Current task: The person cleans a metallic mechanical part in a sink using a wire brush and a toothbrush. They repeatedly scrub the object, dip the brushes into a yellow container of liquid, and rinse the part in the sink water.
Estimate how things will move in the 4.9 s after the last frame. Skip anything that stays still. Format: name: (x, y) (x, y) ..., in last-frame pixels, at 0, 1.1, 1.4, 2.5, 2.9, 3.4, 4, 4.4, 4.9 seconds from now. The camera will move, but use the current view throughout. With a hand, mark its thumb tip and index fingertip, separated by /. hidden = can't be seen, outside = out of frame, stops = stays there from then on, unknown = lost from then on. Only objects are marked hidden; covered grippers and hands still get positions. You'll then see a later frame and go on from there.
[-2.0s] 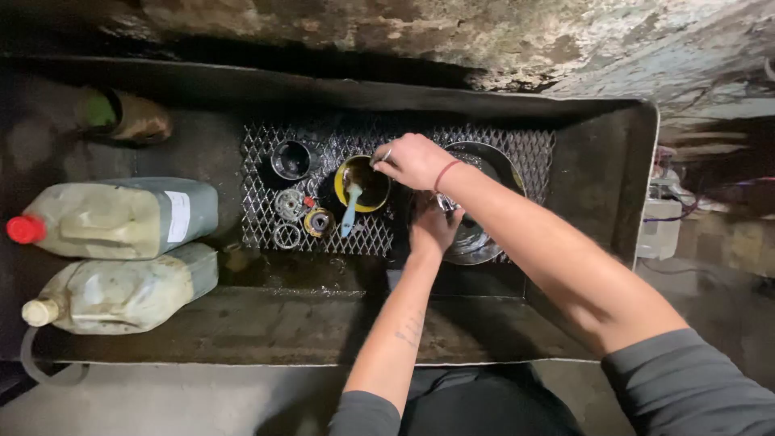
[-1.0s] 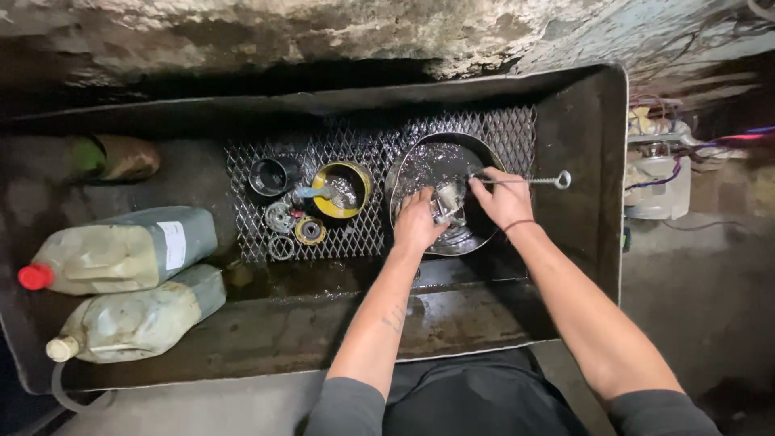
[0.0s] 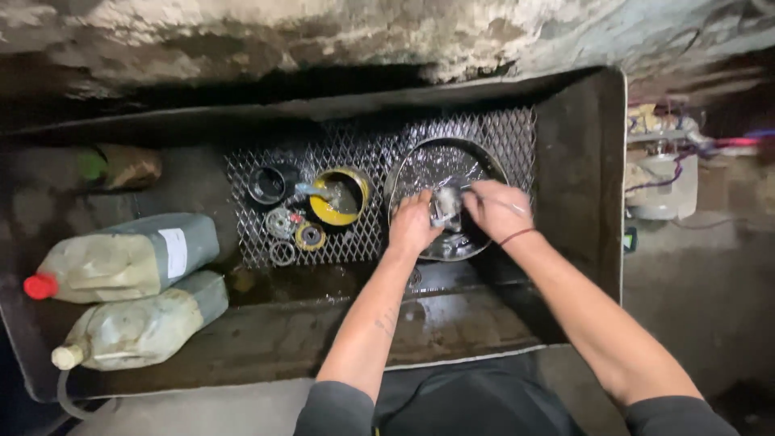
silver cast metal housing: (446, 206) (441, 209) (438, 205) (453, 212) (433, 227) (441, 213) (441, 213) (421, 201) (426, 218)
wire brush with twisted loop handle: (494, 201) (554, 200) (546, 207) (318, 173) (343, 149) (509, 111) (553, 113) (533, 103) (520, 179)
yellow can: (339, 196) (339, 196) (339, 196) (342, 168) (375, 146) (533, 129) (522, 143) stops
brush with light blue handle: (315, 190) (315, 190) (315, 190) (315, 190) (373, 118) (557, 129) (547, 141) (541, 149) (533, 159)
left hand: (441, 231)/(430, 201) (434, 239)/(425, 195) (437, 236)/(420, 194) (449, 252)/(430, 218) (435, 253)/(415, 217) (444, 241)/(420, 207) (418, 212)/(408, 197) (396, 188)/(404, 193) (414, 194)/(419, 210)
right hand: (467, 195)/(472, 192) (488, 187)/(490, 175) (471, 199)/(469, 184) (359, 164)/(364, 149) (400, 138)/(398, 122) (558, 146)/(562, 150) (548, 120)/(565, 117) (525, 109)/(529, 111) (463, 191)/(463, 185)

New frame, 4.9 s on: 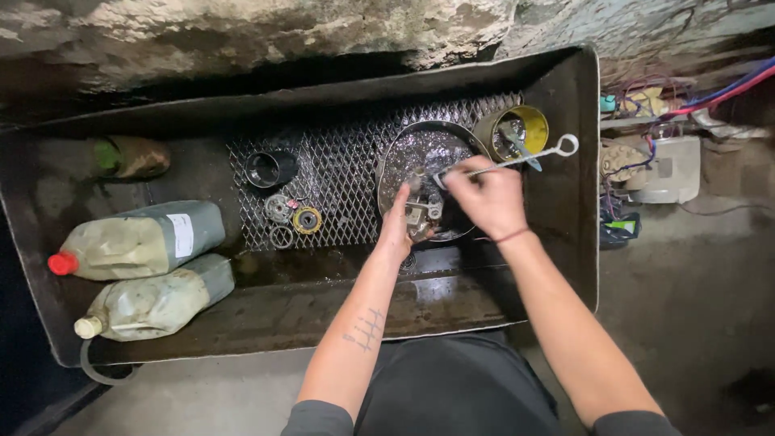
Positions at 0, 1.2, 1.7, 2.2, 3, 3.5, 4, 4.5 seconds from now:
silver cast metal housing: (421, 206) (418, 193) (420, 175) (419, 183) (434, 175) (430, 159) (432, 166) (418, 175)
wire brush with twisted loop handle: (506, 163) (476, 224) (472, 219) (458, 207) (509, 243) (522, 230) (533, 223) (521, 195)
left hand: (408, 183)/(416, 199) (415, 182)/(402, 193) (421, 182)/(405, 190) (427, 183)/(394, 189) (428, 167)/(425, 178) (421, 153)/(417, 170) (414, 158)/(422, 173) (401, 170)/(411, 182)
right hand: (450, 177)/(451, 171) (422, 218)/(420, 205) (429, 207)/(428, 198) (452, 204)/(452, 197) (457, 203)/(463, 196) (477, 190)/(486, 187) (468, 184)/(469, 176) (479, 184)/(482, 173)

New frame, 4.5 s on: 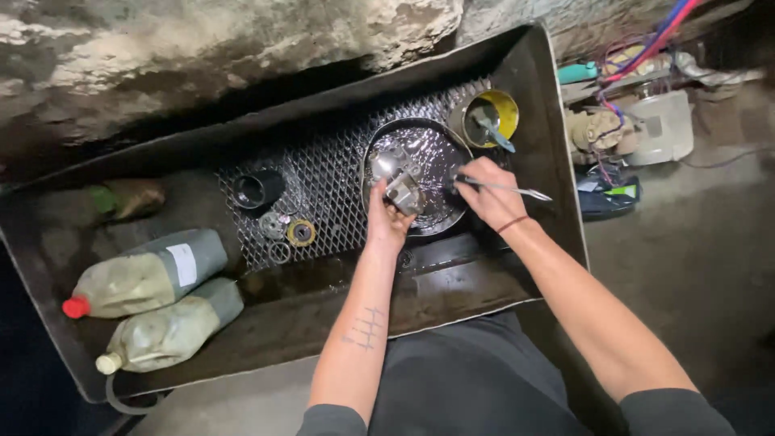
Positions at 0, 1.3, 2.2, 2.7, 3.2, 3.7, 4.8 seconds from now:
silver cast metal housing: (398, 183) (402, 175) (402, 197) (403, 198) (399, 201) (388, 197) (417, 207)
wire brush with twisted loop handle: (499, 188) (492, 197) (493, 204) (491, 186) (461, 165) (493, 110) (494, 183)
left hand: (379, 181)/(394, 190) (388, 172)/(398, 183) (385, 187)/(405, 202) (385, 187)/(406, 200) (378, 185)/(401, 199) (360, 189)/(392, 201) (407, 186)/(416, 195)
right hand: (458, 183)/(458, 172) (416, 201)/(416, 195) (413, 202)/(411, 197) (429, 187)/(428, 181) (435, 177)/(434, 169) (481, 116)/(483, 107) (422, 189)/(421, 179)

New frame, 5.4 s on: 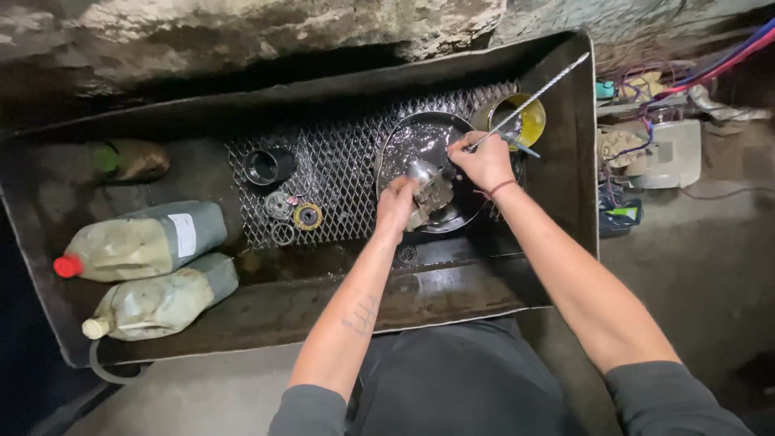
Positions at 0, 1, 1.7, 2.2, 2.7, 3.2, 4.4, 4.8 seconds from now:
silver cast metal housing: (427, 191) (414, 196) (411, 198) (408, 188) (407, 190) (411, 185) (413, 175) (414, 169)
wire brush with twisted loop handle: (524, 105) (491, 164) (492, 156) (491, 186) (491, 157) (514, 153) (550, 94) (510, 180)
left hand: (419, 181)/(414, 182) (409, 175)/(412, 182) (408, 183)/(410, 189) (400, 174)/(404, 186) (400, 174)/(404, 179) (395, 175)/(396, 178) (401, 151)/(391, 166) (402, 142)/(396, 156)
right hand: (450, 150)/(450, 149) (416, 172)/(421, 171) (408, 177)/(417, 171) (415, 180)/(422, 176) (412, 161)/(426, 161) (436, 151)/(450, 154) (490, 129)/(502, 113) (420, 178)/(424, 176)

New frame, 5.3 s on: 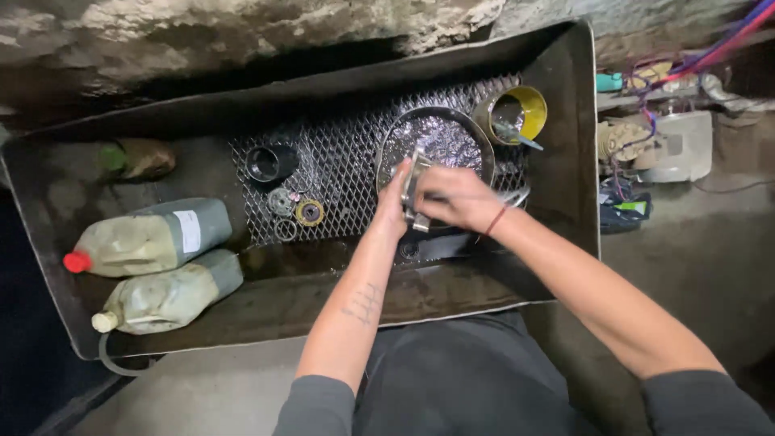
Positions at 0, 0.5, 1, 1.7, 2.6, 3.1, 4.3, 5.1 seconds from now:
silver cast metal housing: (415, 189) (419, 199) (412, 196) (415, 196) (423, 214) (430, 197) (412, 197) (432, 219)
wire brush with twisted loop handle: (476, 199) (499, 160) (511, 195) (514, 174) (501, 126) (543, 135) (498, 114) (538, 121)
left hand: (418, 159)/(415, 164) (418, 164)/(416, 172) (422, 153)/(416, 169) (418, 159)/(421, 181) (426, 182)/(425, 197) (432, 167)/(435, 178) (395, 176)/(413, 160) (427, 177)/(437, 180)
right hand: (415, 205)/(415, 199) (434, 178)/(439, 176) (421, 202)/(424, 198) (435, 178)/(436, 176) (428, 167)/(437, 167) (464, 154)/(468, 153) (503, 108)/(507, 107) (447, 186)/(443, 179)

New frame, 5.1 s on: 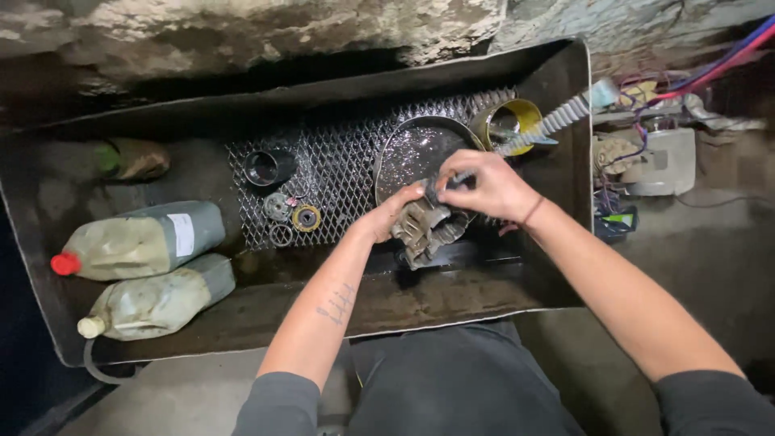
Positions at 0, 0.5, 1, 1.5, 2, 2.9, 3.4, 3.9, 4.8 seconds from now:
silver cast metal housing: (427, 226) (418, 224) (419, 216) (413, 211) (411, 201) (412, 203) (407, 203) (404, 199) (428, 214)
wire brush with twisted loop handle: (533, 133) (520, 162) (557, 178) (559, 192) (551, 231) (528, 190) (529, 184) (490, 127) (523, 203)
left hand: (424, 185)/(433, 188) (420, 174)/(421, 178) (428, 230)/(427, 189) (416, 224)/(411, 187) (415, 200)/(406, 172) (387, 185)/(385, 175) (392, 194)/(387, 178) (370, 165)/(394, 167) (409, 173)/(426, 187)
right hand: (443, 194)/(439, 187) (429, 196)/(432, 189) (439, 202)/(442, 196) (443, 209)/(445, 204) (435, 214)/(436, 209) (445, 195)/(443, 190) (470, 184)/(448, 187) (492, 131)/(497, 124) (423, 186)/(419, 178)

